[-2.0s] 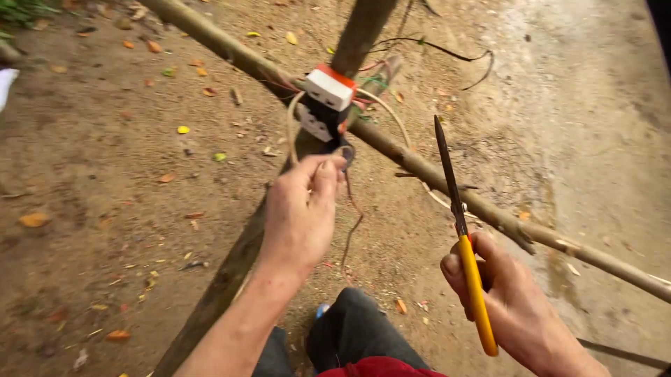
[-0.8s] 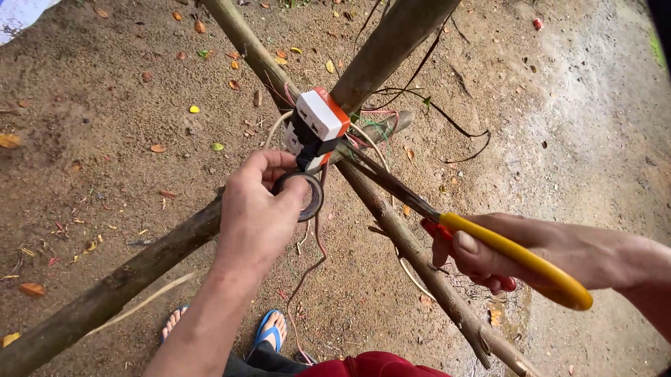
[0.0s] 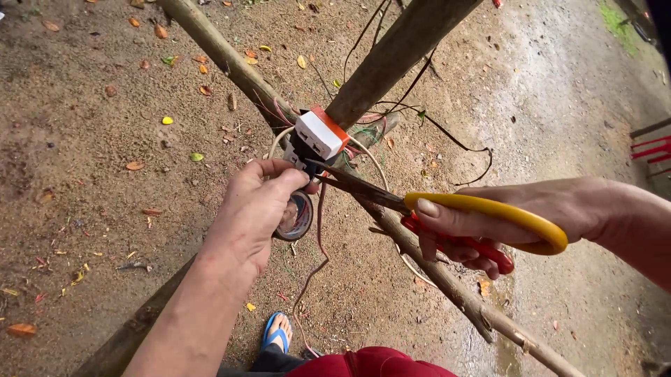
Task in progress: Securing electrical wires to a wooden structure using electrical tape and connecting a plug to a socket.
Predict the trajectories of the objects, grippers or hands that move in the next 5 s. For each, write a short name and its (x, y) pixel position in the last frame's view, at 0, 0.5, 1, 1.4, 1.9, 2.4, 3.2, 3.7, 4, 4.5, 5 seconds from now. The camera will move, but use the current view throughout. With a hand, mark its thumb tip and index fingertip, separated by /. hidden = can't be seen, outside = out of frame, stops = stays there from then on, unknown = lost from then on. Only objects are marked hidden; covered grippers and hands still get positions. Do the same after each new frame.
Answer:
scissors with yellow and red handles: (412, 205) (389, 200) (380, 193) (382, 193) (381, 190) (466, 269) (474, 268) (477, 278) (472, 273) (462, 266) (452, 255)
roll of black electrical tape: (291, 216) (288, 214) (285, 211) (284, 210) (283, 211) (322, 231) (414, 277) (441, 298) (440, 294) (431, 288) (419, 279)
left hand: (302, 181)/(296, 168) (305, 182)/(292, 165) (304, 181)/(292, 160) (303, 181)/(292, 159) (302, 181)/(290, 159) (341, 228)/(326, 189) (429, 248)/(418, 220) (329, 177)/(317, 153) (324, 175)/(279, 122) (305, 159)/(270, 104) (312, 161)/(273, 91)
right hand: (418, 211)/(447, 267) (383, 205)/(432, 255) (376, 200)/(428, 251) (381, 204)/(417, 250) (386, 202)/(421, 246) (436, 324)/(446, 308) (411, 285)/(417, 283) (427, 299)/(431, 292) (432, 297)/(430, 286) (425, 299)/(429, 296) (419, 289)/(419, 290)

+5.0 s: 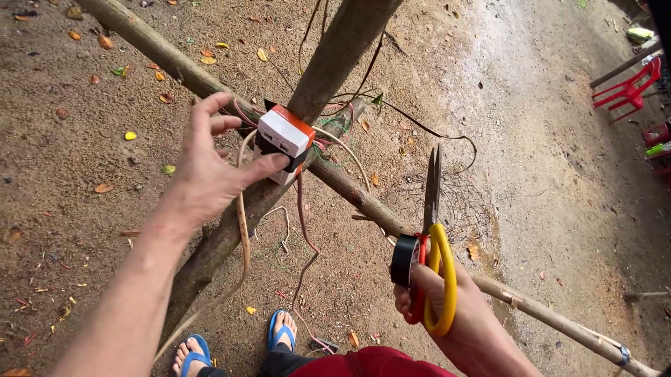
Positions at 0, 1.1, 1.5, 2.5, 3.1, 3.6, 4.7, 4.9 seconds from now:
scissors with yellow and red handles: (432, 232) (422, 239) (413, 243) (402, 250) (397, 250) stops
roll of black electrical tape: (405, 261) (395, 266) (387, 272) (375, 282) (369, 284) (366, 282) (364, 276) (368, 277)
left hand: (280, 164)/(229, 96) (266, 121)/(272, 118) (263, 126)/(276, 120) (268, 127)/(270, 119) (233, 157)/(275, 132) (239, 156)/(269, 134) (240, 160)/(271, 135) (255, 151)/(277, 119)
right hand: (405, 270)/(406, 271) (398, 273)/(399, 276) (390, 275)/(395, 278) (377, 282)/(384, 293) (372, 282)/(379, 290) (369, 282)/(376, 286) (367, 274)/(377, 283) (372, 276)/(378, 280)

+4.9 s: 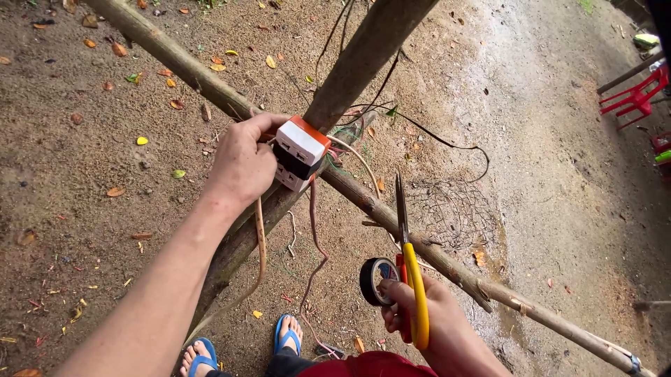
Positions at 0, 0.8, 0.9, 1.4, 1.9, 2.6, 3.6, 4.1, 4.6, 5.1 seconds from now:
scissors with yellow and red handles: (407, 250) (407, 250) (406, 250) (409, 263) (399, 276) (404, 275) (404, 271) (407, 272) (410, 273) (407, 268)
roll of black electrical tape: (380, 282) (379, 279) (378, 280) (377, 293) (366, 305) (371, 302) (373, 299) (377, 297) stops
left hand: (271, 158)/(293, 126) (258, 157)/(283, 110) (260, 158)/(282, 114) (262, 162)/(280, 107) (265, 159)/(284, 109) (268, 151)/(293, 110) (266, 152)/(294, 114) (301, 179)/(288, 113) (324, 166)/(291, 123) (325, 168)/(288, 113)
right hand: (383, 281)/(389, 285) (384, 279)/(390, 284) (384, 281)/(389, 286) (381, 294)/(385, 298) (370, 305)/(377, 311) (376, 302)/(380, 307) (379, 300)/(386, 302) (382, 300)/(388, 306) (385, 299)/(390, 301) (385, 296)/(387, 298)

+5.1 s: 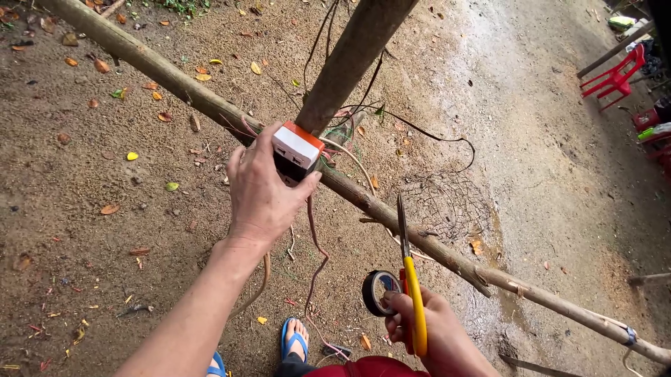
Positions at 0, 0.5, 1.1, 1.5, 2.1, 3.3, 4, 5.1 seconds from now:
scissors with yellow and red handles: (408, 265) (410, 265) (392, 308) (396, 306) (413, 281) (402, 277) (402, 281) (376, 289)
roll of black electrical tape: (382, 293) (382, 294) (362, 339) (366, 336) (387, 309) (375, 307) (375, 309) (349, 322)
left hand: (321, 174)/(280, 123) (316, 202)/(250, 119) (285, 244)/(237, 165) (230, 184)/(249, 119) (233, 167)/(257, 120) (241, 170)/(267, 103) (250, 171)/(286, 123) (298, 281)/(317, 261)
right hand: (389, 294)/(391, 297) (387, 295)/(390, 296) (366, 342)/(373, 340) (371, 341)/(375, 337) (395, 311)/(396, 312) (383, 309)/(387, 309) (381, 314)/(382, 304) (355, 325)/(361, 323)

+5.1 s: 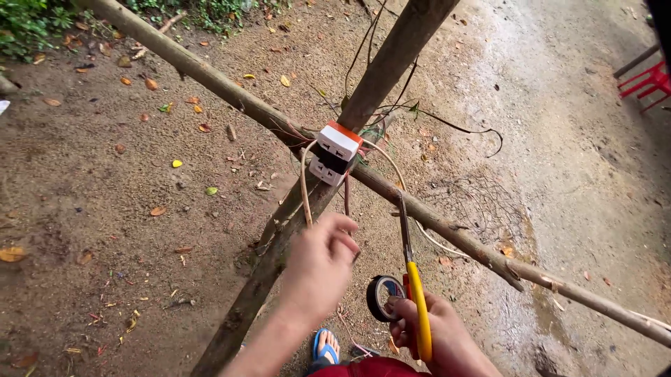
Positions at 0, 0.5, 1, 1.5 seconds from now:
scissors with yellow and red handles: (411, 268) (414, 269) (407, 256) (398, 249)
roll of black electrical tape: (386, 298) (405, 305) (403, 297) (340, 264)
left hand: (345, 248)/(361, 232) (412, 289)/(413, 286) (403, 285)/(403, 280) (332, 262)/(326, 251)
right hand: (392, 300)/(397, 300) (405, 301)/(401, 294) (406, 291)/(406, 284) (403, 281)/(392, 277)

